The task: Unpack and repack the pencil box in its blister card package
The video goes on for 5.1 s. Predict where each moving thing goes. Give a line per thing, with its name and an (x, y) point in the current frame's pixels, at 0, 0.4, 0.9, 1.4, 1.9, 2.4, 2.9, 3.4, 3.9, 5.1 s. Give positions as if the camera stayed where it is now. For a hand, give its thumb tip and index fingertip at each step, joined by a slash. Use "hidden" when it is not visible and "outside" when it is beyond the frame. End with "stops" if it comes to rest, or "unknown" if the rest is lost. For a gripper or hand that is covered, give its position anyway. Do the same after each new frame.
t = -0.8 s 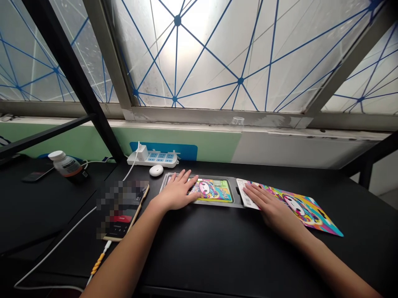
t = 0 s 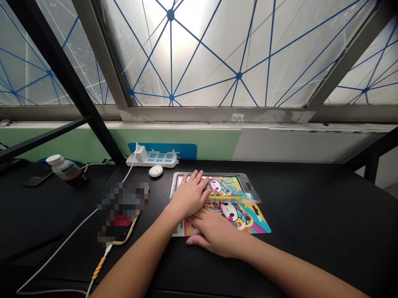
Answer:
colorful printed backing card: (221, 219) (218, 203) stops
green cartoon pencil box: (211, 186) (212, 186) (212, 186) (216, 182) (214, 225) (219, 221) (227, 233) (218, 229) (224, 230) (220, 224)
left hand: (210, 190)/(210, 178) (203, 181)/(203, 176) (201, 183)/(201, 176) (196, 191)/(196, 179) (190, 246)/(186, 212) (187, 240)/(179, 202) (191, 251)/(183, 205) (183, 232)/(180, 213) (184, 232)/(181, 214) (180, 228)/(180, 206)
right hand: (187, 240)/(181, 219) (221, 187)/(219, 187) (225, 189)/(227, 179) (242, 191)/(239, 185) (251, 236)/(245, 230) (252, 236)/(248, 217) (262, 212)/(259, 218) (258, 243)/(251, 219) (261, 227)/(262, 222) (241, 274)/(233, 254)

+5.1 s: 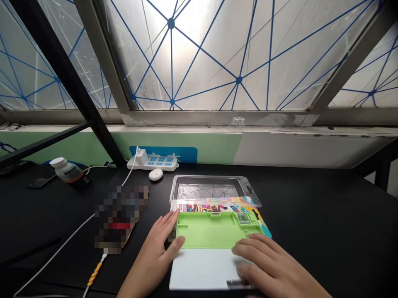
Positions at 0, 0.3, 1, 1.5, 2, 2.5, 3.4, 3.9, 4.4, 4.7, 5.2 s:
colorful printed backing card: (219, 209) (219, 209) (219, 209) (219, 209) (219, 225) (226, 254) (254, 251) (266, 202) (279, 200) (275, 204) (279, 208)
clear plastic blister tray: (215, 190) (215, 190) (215, 190) (215, 190) (215, 190) (204, 185) (197, 192) (194, 195) stops
green cartoon pencil box: (219, 232) (220, 233) (220, 223) (211, 189) (212, 190) (202, 185) (195, 192) (193, 195) stops
left hand: (178, 235)/(179, 212) (180, 238)/(180, 212) (185, 237)/(172, 199) (193, 196)/(186, 180) (205, 199)/(202, 183) (212, 188)/(205, 174) (209, 186)/(203, 186) (212, 191)/(202, 187) (212, 194)/(202, 187) (213, 194)/(204, 185) (214, 195)/(207, 187)
right hand: (240, 287)/(232, 265) (260, 277)/(251, 226) (260, 239)/(256, 217) (237, 203)/(232, 192) (217, 252)/(208, 225) (223, 285)/(208, 236) (241, 207)/(248, 209) (248, 183)/(256, 191) (258, 180)/(260, 186) (254, 184)/(256, 189) (249, 187)/(253, 191)

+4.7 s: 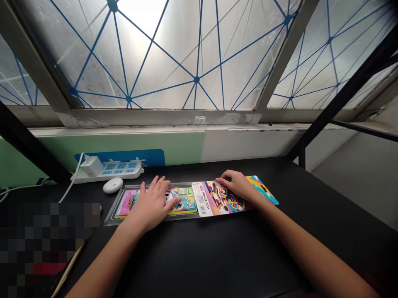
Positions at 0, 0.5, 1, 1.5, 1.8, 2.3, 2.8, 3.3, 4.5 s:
colorful printed backing card: (234, 195) (236, 198) (246, 203) (241, 207) (239, 212) (240, 209) (225, 211) (191, 205) (178, 209)
clear plastic blister tray: (157, 203) (160, 203) (165, 209) (162, 210) (163, 216) (189, 214) (178, 221) hidden (178, 207)
green cartoon pencil box: (155, 202) (158, 203) (161, 206) (160, 208) (161, 213) (187, 209) (176, 214) hidden (182, 202)
left hand: (179, 197)/(172, 188) (180, 198)/(174, 189) (195, 208)/(194, 193) (198, 211)/(196, 193) (201, 212)/(200, 192) (171, 181)/(172, 176) (164, 177)/(171, 179) (174, 187)/(173, 179) (186, 212)/(177, 189)
right hand: (218, 179)/(221, 183) (213, 183)/(218, 186) (212, 190)/(216, 188) (207, 193)/(211, 192) (202, 196)/(208, 196) (213, 195)/(218, 194) (195, 198)/(191, 179) (175, 198)/(178, 190) (195, 218)/(192, 209)

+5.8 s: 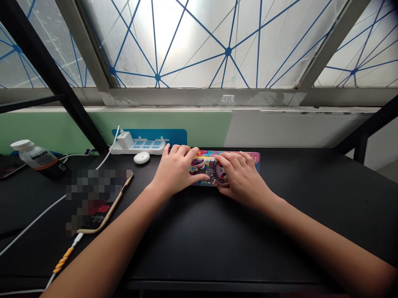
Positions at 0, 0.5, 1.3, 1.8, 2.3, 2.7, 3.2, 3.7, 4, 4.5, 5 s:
colorful printed backing card: (215, 169) (218, 168) (214, 174) (240, 172) (233, 170) (271, 177) (290, 172) (209, 200) (204, 202) (210, 195) (210, 195)
clear plastic blister tray: (211, 168) (215, 173) (204, 171) (197, 169) stops
green cartoon pencil box: (210, 169) (214, 175) (202, 170) (195, 167) (195, 167) (195, 167) (195, 167) (195, 167) (195, 167) (201, 167) (200, 166)
left hand: (207, 175)/(199, 150) (206, 181)/(204, 172) (212, 188)/(202, 158) (212, 189)/(203, 160) (205, 172)/(195, 153) (205, 174)/(197, 159) (200, 172)/(195, 158) (196, 167)/(197, 163) (200, 169)/(197, 157) (197, 169)/(193, 157) (193, 167)/(188, 151)
right hand: (219, 182)/(214, 157) (221, 180)/(216, 171) (215, 203)/(203, 174) (245, 191)/(237, 172) (201, 184)/(192, 166) (237, 184)/(224, 170) (263, 173)/(244, 157) (173, 236)/(168, 209) (194, 196)/(191, 196) (217, 172)/(216, 162) (218, 169)/(219, 158)

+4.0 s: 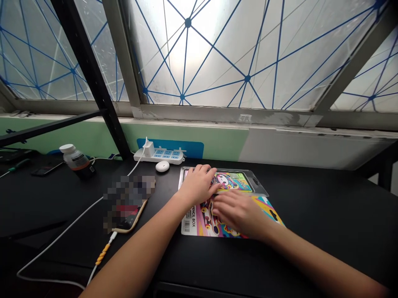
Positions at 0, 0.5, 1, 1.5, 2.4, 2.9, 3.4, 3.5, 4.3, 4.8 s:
green cartoon pencil box: (219, 181) (221, 180) (221, 180) (232, 222) (239, 230) (238, 221) (230, 219) (232, 219) stops
left hand: (220, 182)/(216, 171) (216, 182)/(211, 170) (213, 180)/(208, 164) (209, 232)/(216, 211) (205, 243)/(187, 195) (200, 224)/(193, 205) (203, 233)/(189, 197) (202, 233)/(189, 194) (183, 218)/(193, 204) (190, 221)/(187, 197)
right hand: (216, 208)/(212, 208) (235, 187)/(233, 176) (235, 183)/(236, 173) (275, 239)/(262, 229) (270, 201)/(264, 209) (274, 229)/(264, 220) (243, 218)/(242, 205) (225, 216)/(227, 206) (249, 269)/(247, 259) (274, 243)/(265, 205)

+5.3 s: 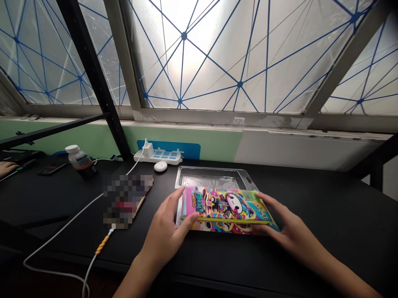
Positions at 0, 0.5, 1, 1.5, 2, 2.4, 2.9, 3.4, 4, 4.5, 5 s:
colorful printed backing card: (227, 223) (227, 223) (227, 211) (239, 228) (261, 190) (265, 188) (276, 190) (253, 194) (247, 196) (218, 187) (216, 187)
clear plastic blister tray: (215, 180) (215, 180) (211, 178) (199, 177) (196, 179) (198, 179) (199, 181) (207, 184) (208, 187) hidden hidden
green cartoon pencil box: (226, 205) (214, 180) (209, 178) (198, 177) (197, 180) (196, 180) (196, 181) (205, 186) (203, 185) hidden hidden
left hand: (194, 210)/(185, 184) (196, 182)/(190, 173) (218, 179)/(208, 166) (207, 178)/(200, 166) (208, 181)/(203, 171) (209, 184)/(204, 172) (209, 184)/(205, 173) (219, 178)/(216, 172) (190, 153)/(199, 158) (199, 177)/(191, 167) (195, 183)/(190, 167)
right hand: (258, 221)/(256, 194) (235, 186)/(231, 175) (216, 253)/(202, 216) (218, 211)/(223, 208) (242, 181)/(252, 187) (245, 177)/(253, 183) (248, 173)/(254, 179) (232, 179)/(237, 185) (230, 192)/(226, 177) (205, 183)/(209, 178) (207, 184)/(214, 177)

